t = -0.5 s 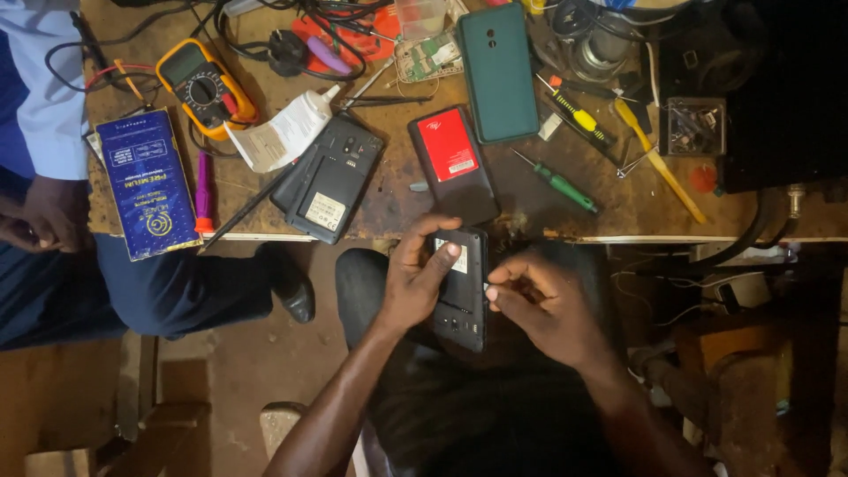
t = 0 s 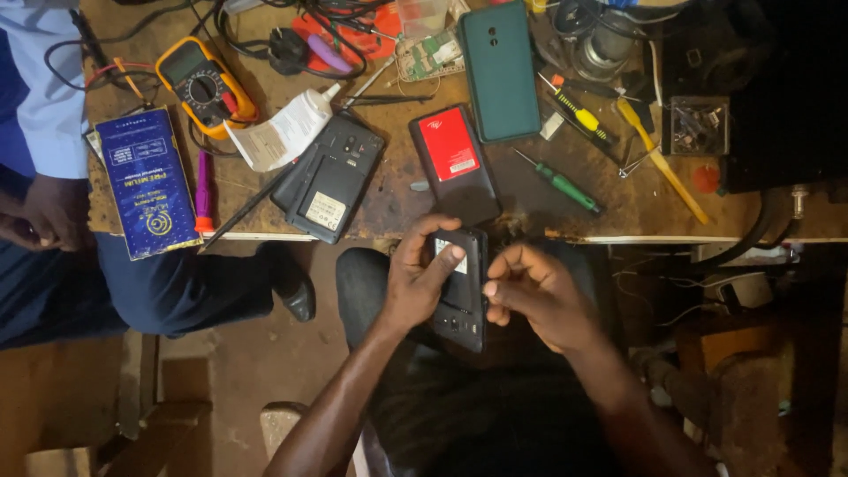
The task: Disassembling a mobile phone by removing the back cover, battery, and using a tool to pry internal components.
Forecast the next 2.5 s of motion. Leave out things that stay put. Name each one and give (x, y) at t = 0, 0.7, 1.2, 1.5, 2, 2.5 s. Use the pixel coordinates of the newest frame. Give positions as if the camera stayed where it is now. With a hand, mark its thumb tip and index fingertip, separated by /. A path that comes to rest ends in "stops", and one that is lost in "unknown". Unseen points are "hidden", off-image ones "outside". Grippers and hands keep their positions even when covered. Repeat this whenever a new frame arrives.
small metal pry tool: (485, 288) (485, 296) (483, 302) (483, 301) (486, 317) (481, 329)
left hand: (459, 245)/(456, 221) (458, 245)/(454, 220) (458, 244)/(456, 219) (456, 244)/(456, 220) (441, 236)/(440, 214) (428, 234)/(424, 212)
right hand: (489, 288)/(490, 275) (493, 303)/(495, 289) (490, 304)/(491, 290) (490, 303)/(490, 290) (496, 324)/(489, 314) (488, 333)/(483, 323)

